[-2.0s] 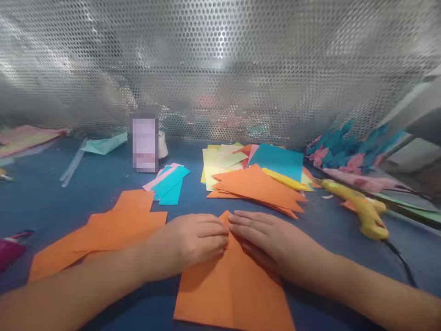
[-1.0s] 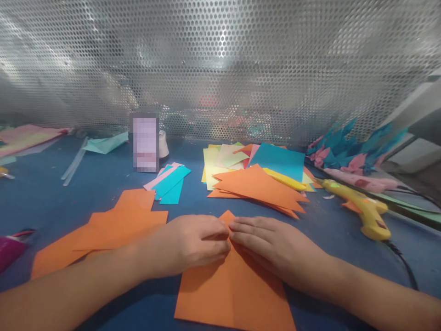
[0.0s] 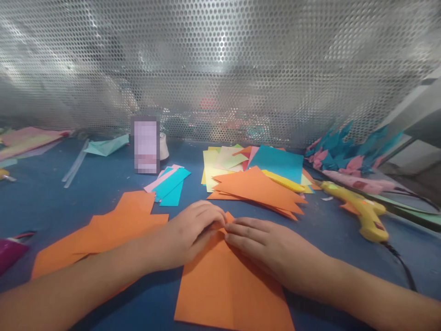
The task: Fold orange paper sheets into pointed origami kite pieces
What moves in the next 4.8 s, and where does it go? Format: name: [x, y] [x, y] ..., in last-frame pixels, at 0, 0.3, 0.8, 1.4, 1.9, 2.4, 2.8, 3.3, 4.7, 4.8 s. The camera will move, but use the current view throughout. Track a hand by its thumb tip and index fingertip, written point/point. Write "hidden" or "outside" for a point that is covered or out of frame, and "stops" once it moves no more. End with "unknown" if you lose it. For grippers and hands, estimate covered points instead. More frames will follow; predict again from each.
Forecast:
left hand: [218, 228]/[226, 229] [219, 229]/[228, 230] [212, 238]/[208, 250] [216, 232]/[208, 243] [216, 229]/[221, 232] [204, 237]/[231, 216] [188, 237]/[226, 229] [218, 234]/[217, 239] [209, 242]/[239, 231] [210, 243]/[238, 231]
right hand: [249, 250]/[223, 239] [250, 250]/[224, 239] [250, 252]/[224, 241] [249, 251]/[224, 240] [248, 252]/[224, 240] [249, 251]/[224, 240] [250, 252]/[224, 240] [240, 260]/[235, 225] [255, 224]/[246, 230] [255, 224]/[246, 231]

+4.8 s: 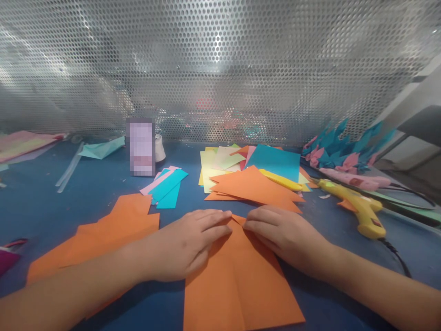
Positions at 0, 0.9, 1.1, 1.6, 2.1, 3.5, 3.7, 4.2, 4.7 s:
left hand: [207, 245]/[236, 232] [208, 244]/[233, 232] [209, 243]/[233, 234] [210, 239]/[236, 222] [208, 240]/[236, 220] [206, 239]/[233, 219] [206, 240]/[233, 219] [206, 240]/[235, 218] [205, 241]/[231, 219]
right hand: [253, 225]/[244, 232] [256, 227]/[245, 231] [256, 227]/[245, 232] [252, 230]/[246, 235] [250, 229]/[233, 220] [252, 229]/[245, 233] [253, 230]/[245, 233] [254, 228]/[234, 216] [252, 231]/[236, 219]

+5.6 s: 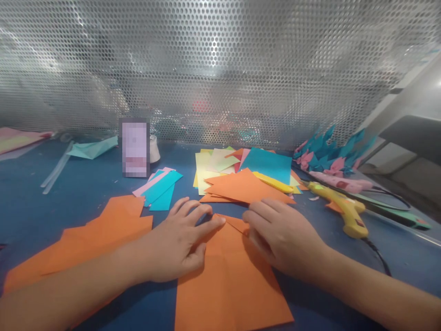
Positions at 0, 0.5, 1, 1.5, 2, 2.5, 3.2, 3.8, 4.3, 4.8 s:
left hand: [197, 243]/[226, 224] [199, 244]/[217, 233] [198, 243]/[219, 234] [200, 243]/[227, 228] [201, 244]/[230, 228] [210, 252]/[229, 230] [199, 217]/[196, 209] [196, 218]/[198, 208] [202, 220]/[200, 216] [197, 223]/[198, 228]
right hand: [250, 224]/[248, 231] [241, 230]/[218, 218] [237, 229]/[232, 217] [240, 229]/[231, 228] [232, 244]/[231, 245] [237, 244]/[249, 255] [240, 238]/[223, 242] [239, 234]/[223, 230] [242, 242]/[224, 248] [242, 239]/[229, 242]

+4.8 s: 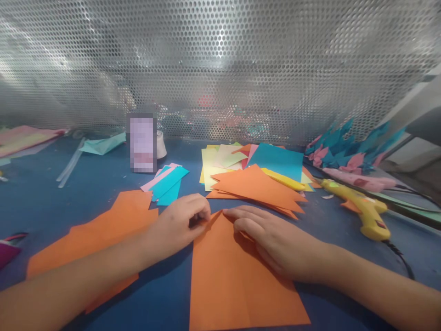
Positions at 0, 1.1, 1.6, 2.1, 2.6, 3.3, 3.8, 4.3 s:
left hand: [204, 218]/[205, 223] [208, 229]/[212, 234] [209, 230]/[213, 234] [208, 229]/[215, 234] [209, 228]/[210, 236] [206, 231]/[205, 244] [212, 217]/[212, 227] [203, 222]/[226, 211]
right hand: [250, 237]/[237, 239] [251, 235]/[226, 224] [250, 234]/[226, 225] [252, 235]/[225, 223] [250, 236]/[226, 225] [251, 235]/[226, 224] [251, 235]/[230, 229] [251, 235]/[237, 237]

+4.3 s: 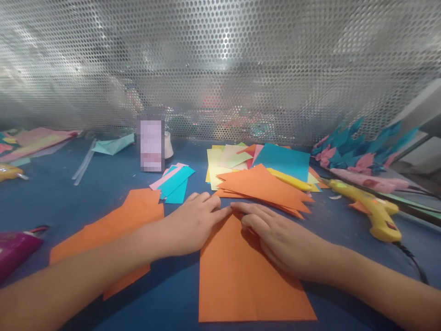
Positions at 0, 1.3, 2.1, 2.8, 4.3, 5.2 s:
orange paper sheet: [245, 265] [244, 265] [245, 266] [250, 268] [244, 236] [236, 239]
left hand: [210, 220]/[232, 209] [220, 228]/[215, 228] [223, 235]/[230, 234] [224, 237]/[226, 238] unknown
right hand: [257, 233]/[243, 235] [258, 234]/[241, 234] [257, 232]/[248, 235] [257, 235]/[248, 209] [264, 199]/[272, 177] [257, 209]/[262, 183]

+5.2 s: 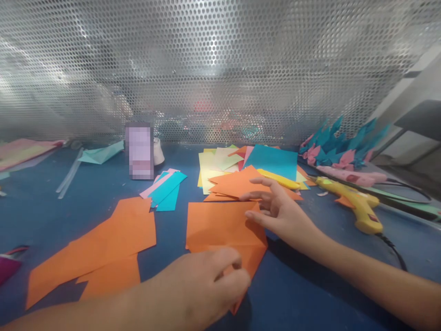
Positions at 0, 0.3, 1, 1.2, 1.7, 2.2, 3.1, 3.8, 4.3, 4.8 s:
left hand: [231, 291]/[235, 304] [240, 285]/[240, 289] [242, 287]/[235, 271] [232, 282]/[234, 274] [228, 263]/[226, 249] [224, 262]/[224, 235] [224, 264]/[226, 235] [225, 264]/[224, 228] [226, 264]/[228, 219] [226, 265]/[226, 217]
right hand: [246, 211]/[250, 185] [245, 217]/[249, 188] [247, 203]/[251, 200] [247, 204]/[249, 206] [252, 209]/[246, 210] [243, 220]/[237, 223] [245, 231]/[234, 229] [248, 236]/[233, 236] [248, 236]/[230, 239] [247, 235]/[228, 240]

